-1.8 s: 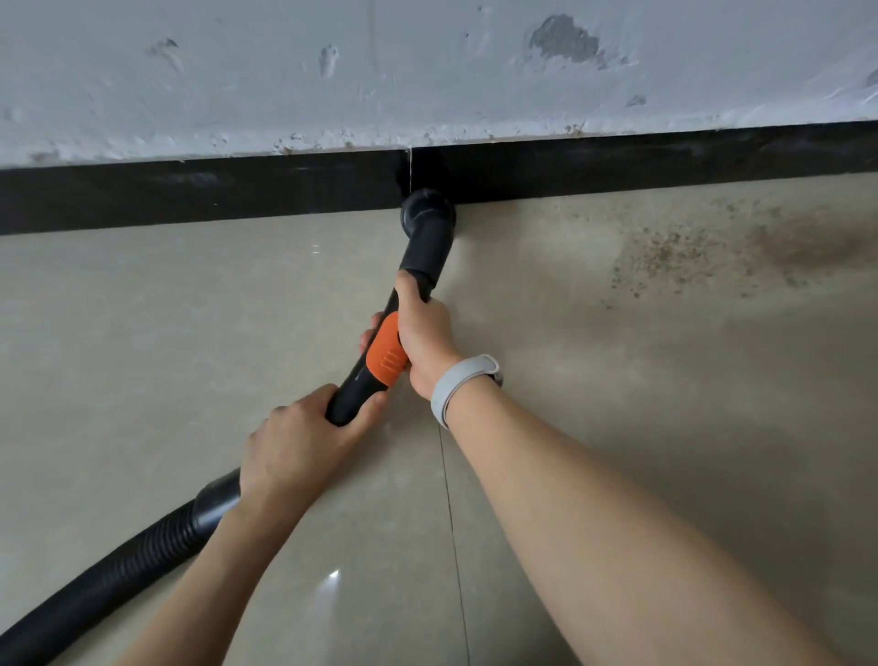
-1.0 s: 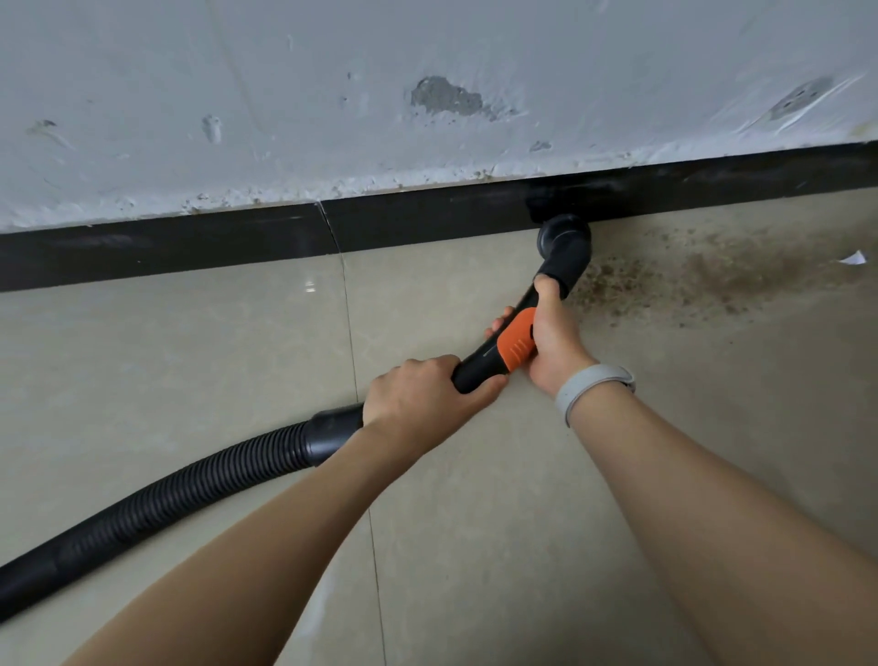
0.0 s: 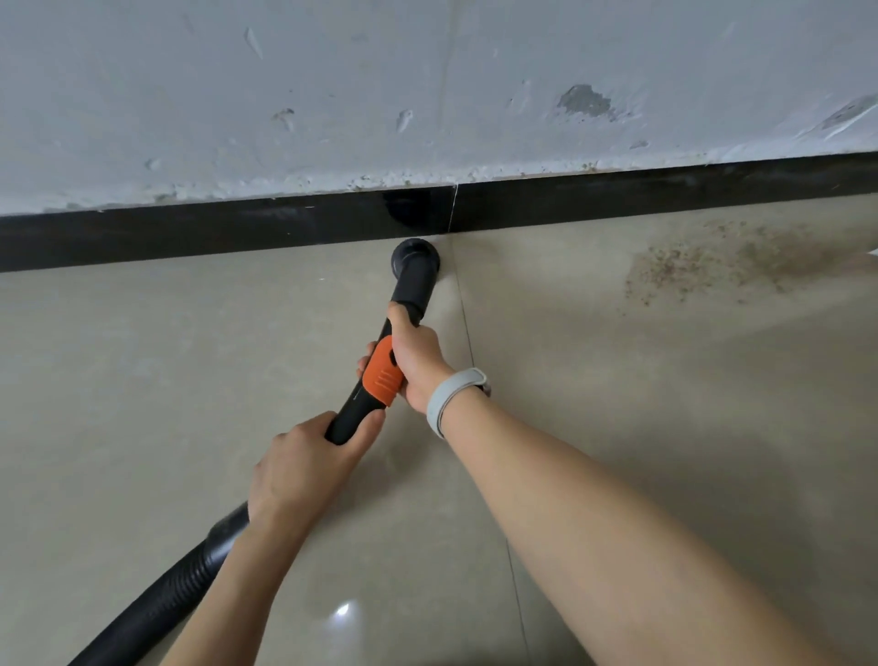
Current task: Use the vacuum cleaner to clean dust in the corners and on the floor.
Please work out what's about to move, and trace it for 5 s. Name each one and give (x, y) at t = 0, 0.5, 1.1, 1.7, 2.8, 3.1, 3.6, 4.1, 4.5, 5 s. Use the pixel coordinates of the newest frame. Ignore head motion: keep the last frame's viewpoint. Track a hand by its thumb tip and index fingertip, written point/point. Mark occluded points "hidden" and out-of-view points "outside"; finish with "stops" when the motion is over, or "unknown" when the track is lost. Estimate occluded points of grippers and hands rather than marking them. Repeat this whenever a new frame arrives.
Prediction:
black vacuum hose wand with orange collar and round brush nozzle: (383, 372) (457, 570) (431, 552) (464, 527) (683, 368) (700, 377) (753, 502) (648, 543) (711, 440) (633, 454)
left hand: (376, 404)/(344, 447) (427, 608)/(371, 609) (413, 592)/(351, 603) (435, 555)/(378, 571) (704, 386)/(680, 415) (722, 401)/(693, 436) (810, 556)/(710, 555) (668, 582)/(636, 632) (726, 472)/(687, 511) (642, 515)/(626, 557)
right hand: (381, 311)/(379, 340) (492, 496)/(476, 520) (466, 480)/(450, 507) (503, 444)/(498, 467) (700, 295)/(674, 327) (717, 295)/(692, 318) (747, 422)/(731, 445) (636, 440)/(629, 459) (713, 356)/(701, 382) (616, 402)/(617, 411)

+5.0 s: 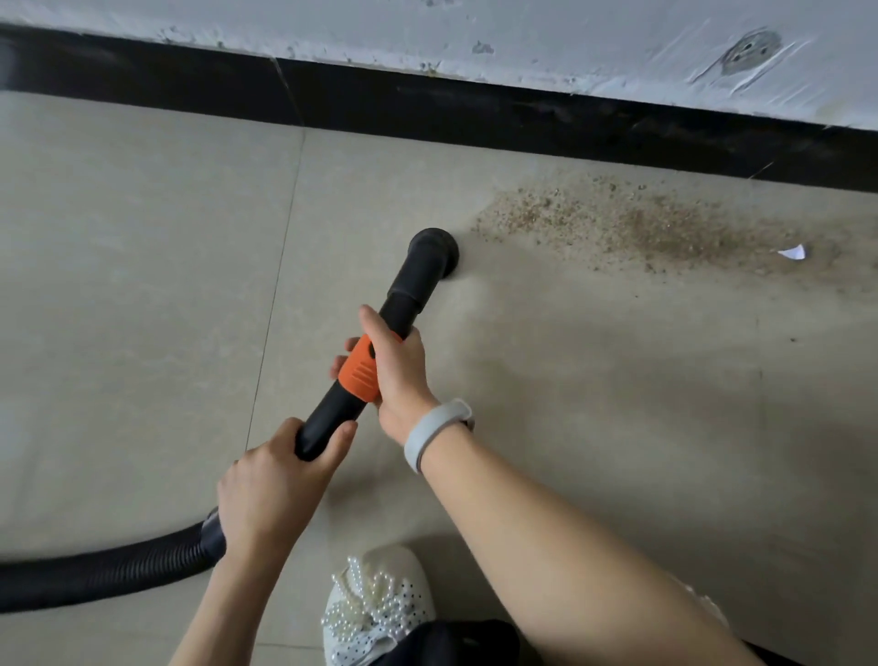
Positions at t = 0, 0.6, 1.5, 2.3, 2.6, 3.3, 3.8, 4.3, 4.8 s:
black vacuum hose wand with orange collar and round brush nozzle: (361, 371) (462, 374) (479, 317) (377, 254) (411, 233) (531, 242) (623, 242) (751, 239) (573, 243)
left hand: (345, 427)/(308, 457) (447, 420)/(399, 442) (464, 355)/(425, 389) (366, 297)/(359, 348) (396, 277)/(379, 324) (518, 284)/(489, 320) (614, 282)/(577, 317) (738, 278)/(681, 306) (577, 293)/(548, 340)
right hand: (357, 315)/(368, 329) (468, 328)/(467, 342) (487, 280)/(480, 295) (377, 227)/(384, 241) (413, 204)/(418, 219) (549, 209)/(543, 221) (640, 214)/(619, 227) (749, 211)/(740, 228) (571, 214)/(561, 226)

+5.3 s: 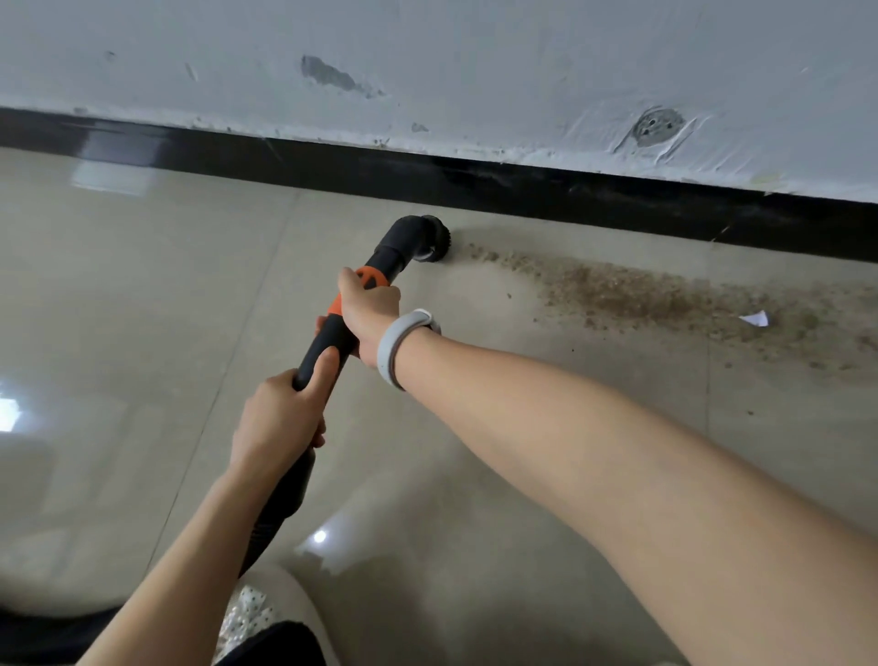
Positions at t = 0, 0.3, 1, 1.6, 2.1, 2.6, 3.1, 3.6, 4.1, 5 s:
black vacuum hose wand with orange collar and round brush nozzle: (339, 306) (359, 305) (427, 306) (512, 311) (587, 311) (609, 278) (601, 309) (393, 355) (309, 400) (419, 406)
left hand: (333, 348)/(323, 404) (350, 343)/(338, 396) (415, 345)/(399, 394) (495, 348)/(470, 395) (568, 347)/(532, 386) (585, 308)/(543, 343) (574, 346)/(525, 376) (376, 403)/(361, 451) (295, 456)/(296, 503) (395, 454)/(371, 496)
right hand: (332, 269)/(349, 296) (369, 275)/(389, 299) (433, 275)/(445, 300) (526, 280)/(524, 301) (603, 283)/(597, 306) (627, 250)/(612, 273) (619, 281)/(605, 298) (398, 322)/(410, 338) (316, 364)/(337, 379) (433, 376)/(437, 384)

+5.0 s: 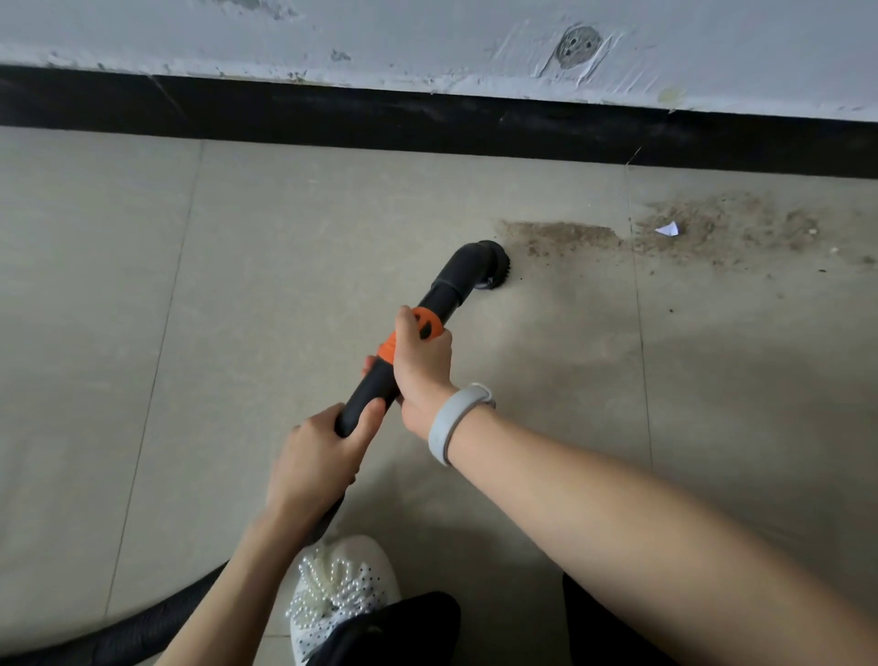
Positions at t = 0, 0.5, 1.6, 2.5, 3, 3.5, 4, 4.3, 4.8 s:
black vacuum hose wand with orange collar and round brush nozzle: (390, 349) (406, 262) (433, 322) (456, 314) (468, 292) (485, 253) (502, 302) (513, 240) (542, 294)
left hand: (376, 397)/(357, 442) (392, 304)/(376, 352) (412, 365)/(392, 406) (441, 354)/(413, 394) (449, 332)/(425, 372) (464, 289)/(439, 329) (479, 336)/(447, 372) (496, 274)/(462, 317) (516, 324)/(479, 359)
right hand: (399, 317)/(401, 328) (405, 231)/(409, 252) (441, 290)/(435, 307) (465, 282)/(458, 299) (477, 262)/(468, 278) (493, 222)/(480, 247) (515, 272)/(501, 291) (521, 208)/(501, 236) (556, 265)/(539, 286)

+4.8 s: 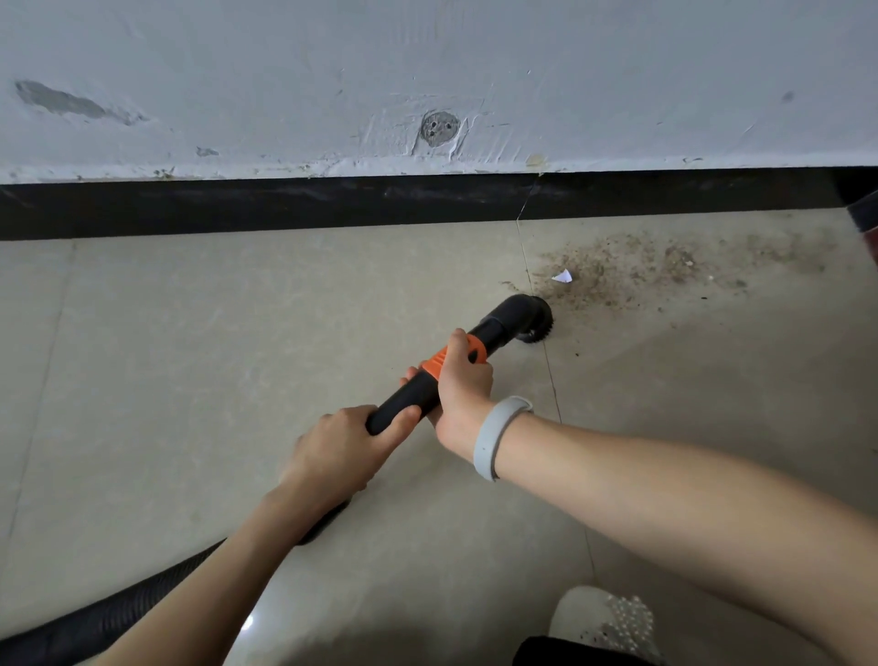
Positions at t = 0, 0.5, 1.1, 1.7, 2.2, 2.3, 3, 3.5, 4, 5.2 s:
black vacuum hose wand with orange collar and round brush nozzle: (438, 364) (456, 279) (425, 362) (470, 353) (285, 447) (242, 475) (444, 473) (327, 522) (231, 526) (472, 394)
left hand: (412, 401)/(381, 442) (438, 314)/(405, 347) (404, 403)/(379, 446) (442, 394)/(400, 418) (240, 508)/(207, 556) (187, 558)/(167, 599) (389, 521)/(344, 518) (274, 584)/(212, 611) (187, 598)/(128, 661) (438, 426)/(393, 449)
right hand: (450, 332)/(437, 355) (459, 251)/(448, 275) (440, 331)/(441, 349) (473, 322)/(462, 346) (295, 392)/(289, 418) (260, 403)/(250, 436) (469, 416)/(452, 438) (367, 447)/(345, 471) (253, 446)/(247, 472) (502, 345)/(474, 372)

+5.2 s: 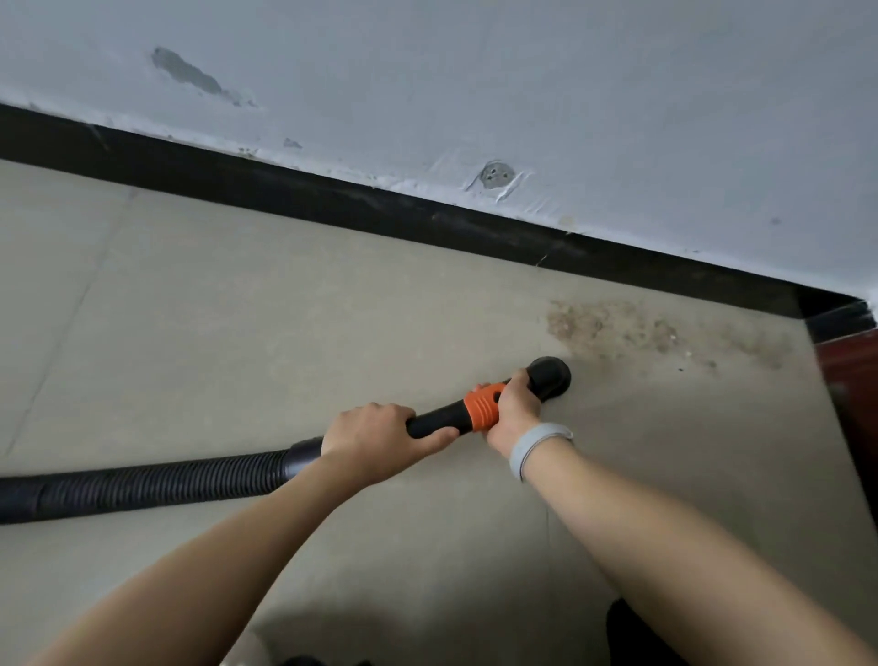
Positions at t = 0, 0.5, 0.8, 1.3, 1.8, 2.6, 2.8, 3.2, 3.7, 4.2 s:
black vacuum hose wand with orange collar and round brush nozzle: (484, 406) (503, 332) (517, 322) (569, 334) (651, 329) (601, 328) (556, 325) (506, 332) (503, 385) (521, 334)
left hand: (453, 427)/(405, 441) (489, 356)/(453, 380) (508, 346)/(472, 354) (557, 359)/(521, 358) (638, 352)/(601, 345) (597, 353)/(561, 355) (557, 348)/(522, 366) (496, 355)/(481, 385) (493, 397)/(481, 428) (515, 352)/(488, 380)
right hand: (515, 370)/(487, 388) (527, 290)/(507, 310) (537, 279)/(511, 296) (588, 292)/(565, 312) (664, 293)/(649, 311) (601, 286)/(590, 309) (561, 281)/(550, 304) (511, 296)/(500, 313) (526, 346)/(500, 377) (543, 291)/(520, 316)

